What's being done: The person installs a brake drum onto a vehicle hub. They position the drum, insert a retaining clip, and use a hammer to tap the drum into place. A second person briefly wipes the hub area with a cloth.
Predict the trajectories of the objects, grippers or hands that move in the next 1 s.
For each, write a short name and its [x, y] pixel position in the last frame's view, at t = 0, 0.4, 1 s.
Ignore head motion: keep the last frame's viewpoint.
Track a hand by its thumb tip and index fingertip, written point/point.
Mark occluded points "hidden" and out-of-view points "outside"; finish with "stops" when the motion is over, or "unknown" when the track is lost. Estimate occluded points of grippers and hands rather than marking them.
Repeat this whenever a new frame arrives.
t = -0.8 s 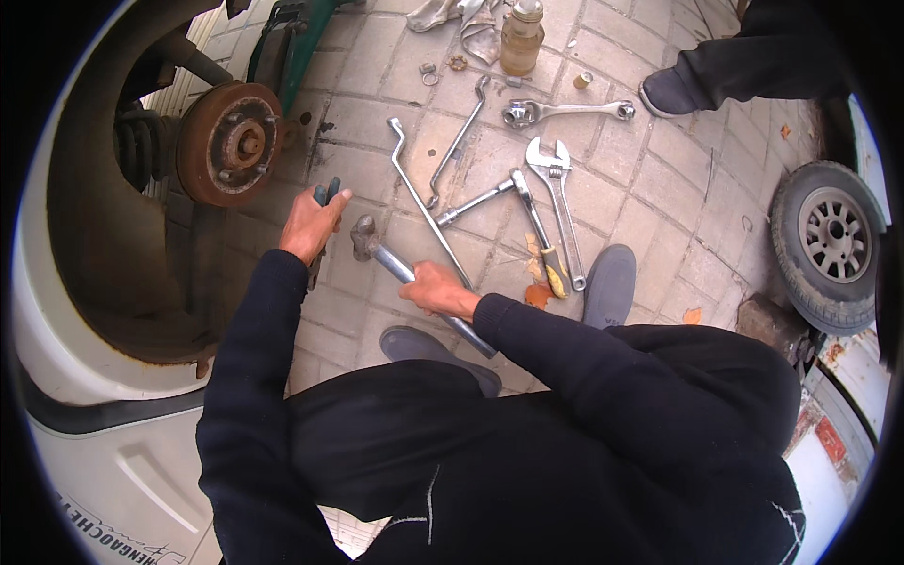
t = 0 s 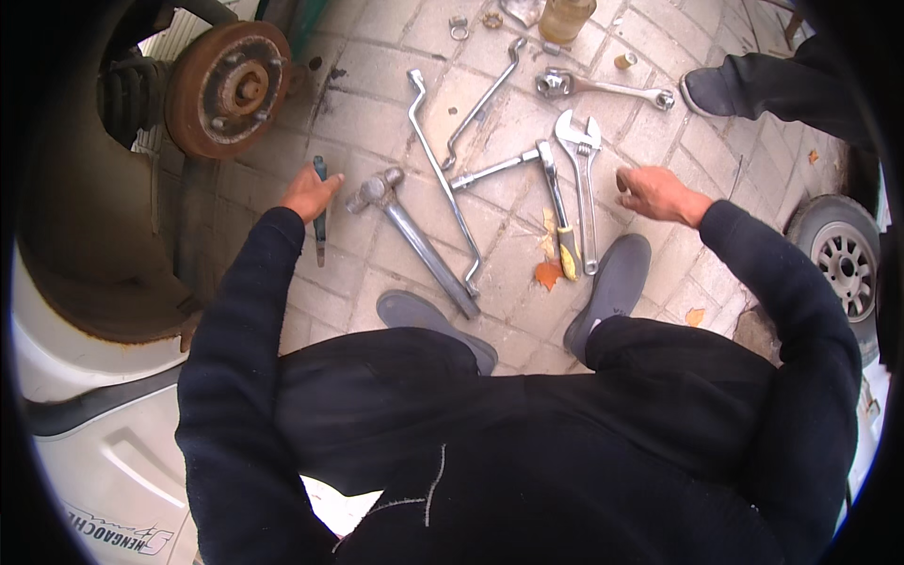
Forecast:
green-handled pliers: [321, 215] [328, 218] [343, 216]
left hand: [342, 179]/[321, 184] [349, 191]/[322, 189] [357, 194]/[329, 187]
right hand: [619, 200]/[626, 189] [529, 152]/[527, 130] [460, 209]/[459, 195]

